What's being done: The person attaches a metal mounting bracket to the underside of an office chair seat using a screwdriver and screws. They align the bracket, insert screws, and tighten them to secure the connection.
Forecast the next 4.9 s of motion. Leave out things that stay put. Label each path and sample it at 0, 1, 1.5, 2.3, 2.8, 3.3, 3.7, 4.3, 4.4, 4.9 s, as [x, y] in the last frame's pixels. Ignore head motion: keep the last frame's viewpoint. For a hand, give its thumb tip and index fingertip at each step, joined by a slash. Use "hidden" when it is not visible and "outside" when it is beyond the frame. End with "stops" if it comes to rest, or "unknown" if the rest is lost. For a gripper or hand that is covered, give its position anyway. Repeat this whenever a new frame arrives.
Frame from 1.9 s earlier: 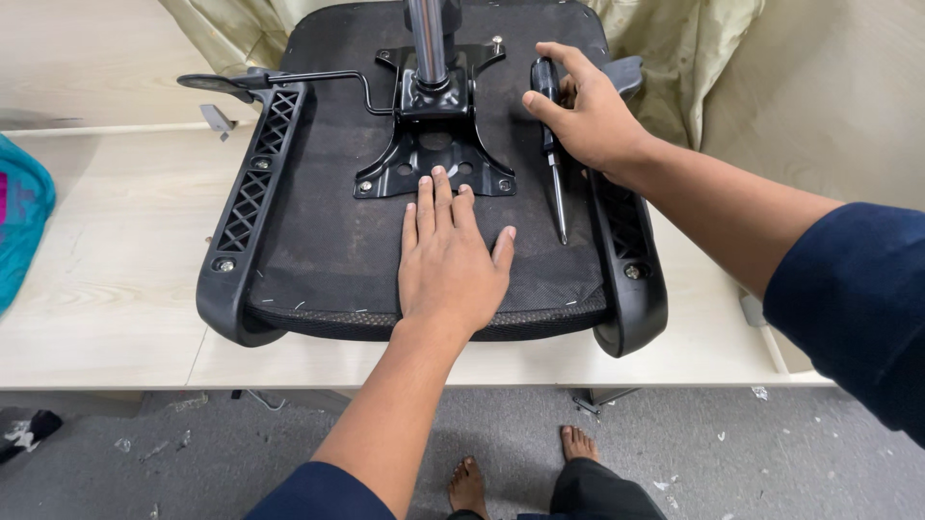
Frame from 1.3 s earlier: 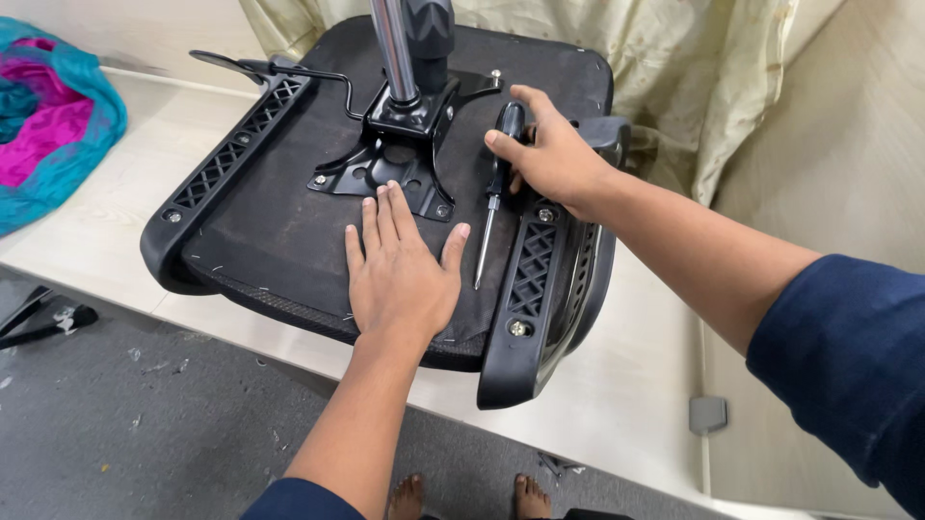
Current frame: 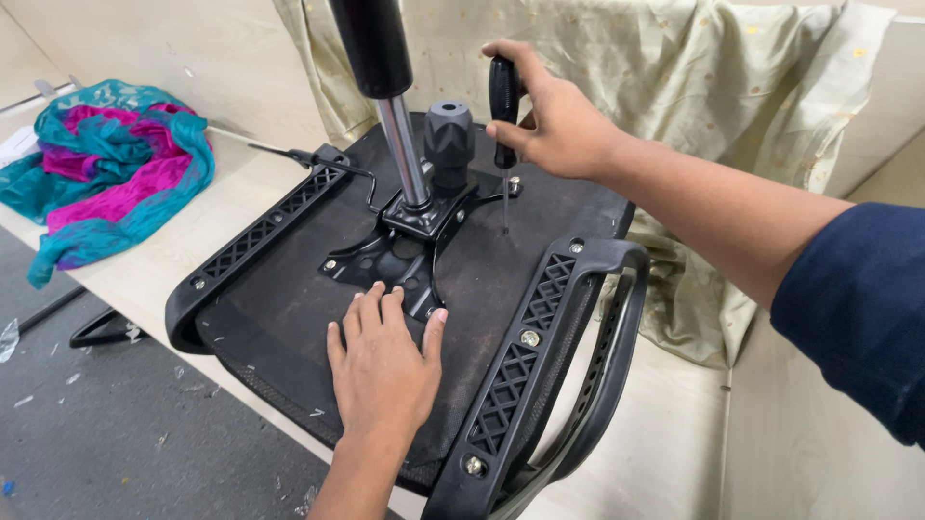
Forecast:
black-handled screwdriver: [504, 147] [540, 104] [534, 104] [528, 100] [551, 102] [529, 104] [525, 104] stops
left hand: [439, 313]/[392, 283] [428, 296]/[388, 291] [430, 294]/[391, 290] [424, 295]/[388, 291] [425, 297]/[387, 291] [426, 296]/[388, 291] [424, 299]/[389, 293] stops
right hand: [495, 130]/[492, 44] [537, 89]/outside [532, 87]/outside [524, 63]/[529, 11] [563, 63]/[576, 14] [534, 52]/[515, 10] [519, 43]/[497, 4] [510, 60]/[497, 26] [510, 53]/outside [508, 54]/outside

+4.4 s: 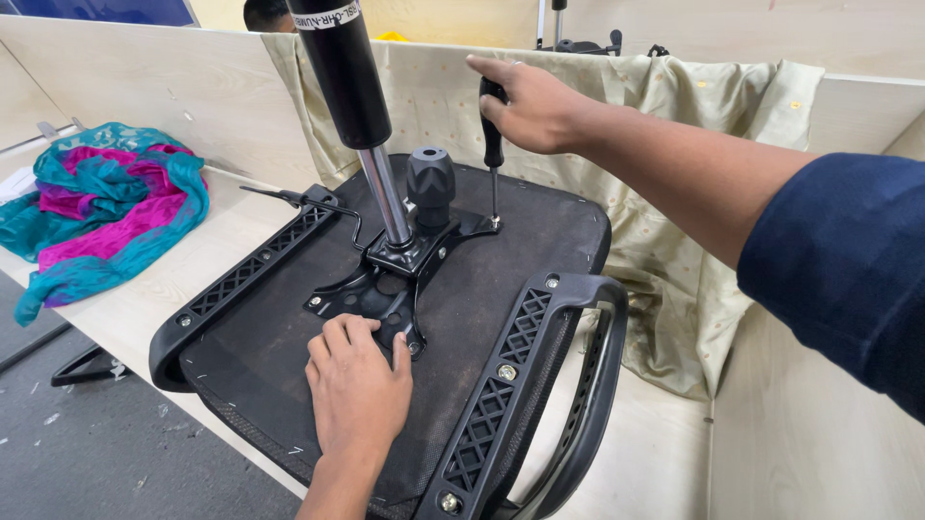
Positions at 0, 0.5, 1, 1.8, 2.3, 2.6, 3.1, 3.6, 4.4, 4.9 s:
black-handled screwdriver: [493, 147] [492, 149] [493, 151] [503, 148] [500, 148] [503, 149] [510, 148] [507, 152] [507, 154] [518, 152]
right hand: [483, 101]/[465, 46] [479, 104]/[447, 53] [481, 119]/[463, 86] [495, 112]/[499, 83] [491, 105]/[486, 79] [499, 106]/[495, 85] [507, 106]/[517, 97] [500, 110]/[502, 95] [510, 114]/[504, 107] [520, 109]/[536, 101]

